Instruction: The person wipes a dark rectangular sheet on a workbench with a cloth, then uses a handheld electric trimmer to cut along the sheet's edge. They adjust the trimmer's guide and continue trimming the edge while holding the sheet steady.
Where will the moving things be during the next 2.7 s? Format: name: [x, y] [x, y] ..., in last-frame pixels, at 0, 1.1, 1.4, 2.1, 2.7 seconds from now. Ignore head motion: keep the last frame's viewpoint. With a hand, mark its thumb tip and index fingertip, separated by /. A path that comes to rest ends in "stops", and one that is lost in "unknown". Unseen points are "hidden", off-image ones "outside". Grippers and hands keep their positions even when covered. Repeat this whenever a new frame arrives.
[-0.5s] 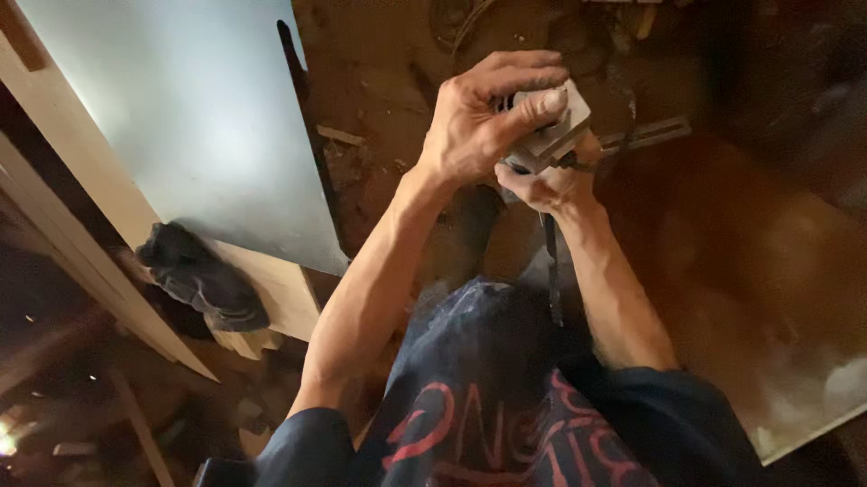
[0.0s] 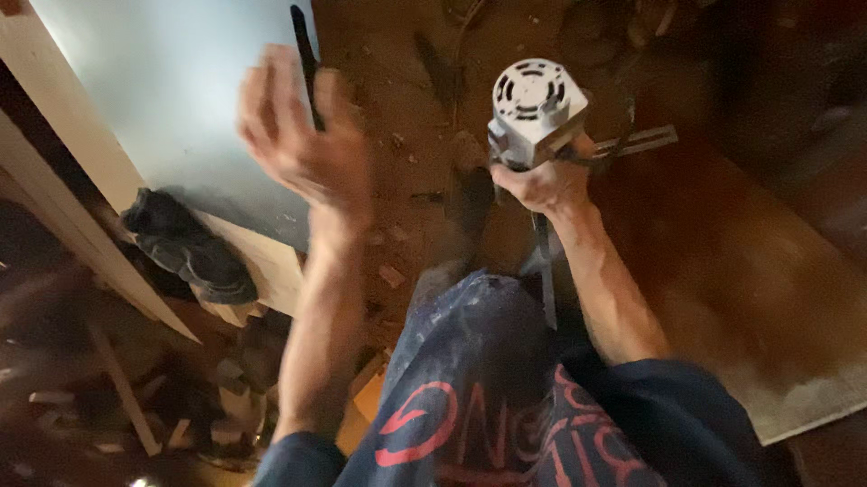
silver handheld electric trimmer: [536, 119] [566, 120] [576, 110] [563, 123] [563, 125]
left hand: [323, 73]/[291, 56] [289, 91]/[284, 103] [322, 187]/[317, 200] [330, 91]/[324, 120] [304, 88]/[291, 110]
right hand: [497, 155]/[505, 121] [508, 157]/[529, 131] [520, 155]/[541, 135] [499, 160]/[521, 163] [503, 170]/[532, 142]

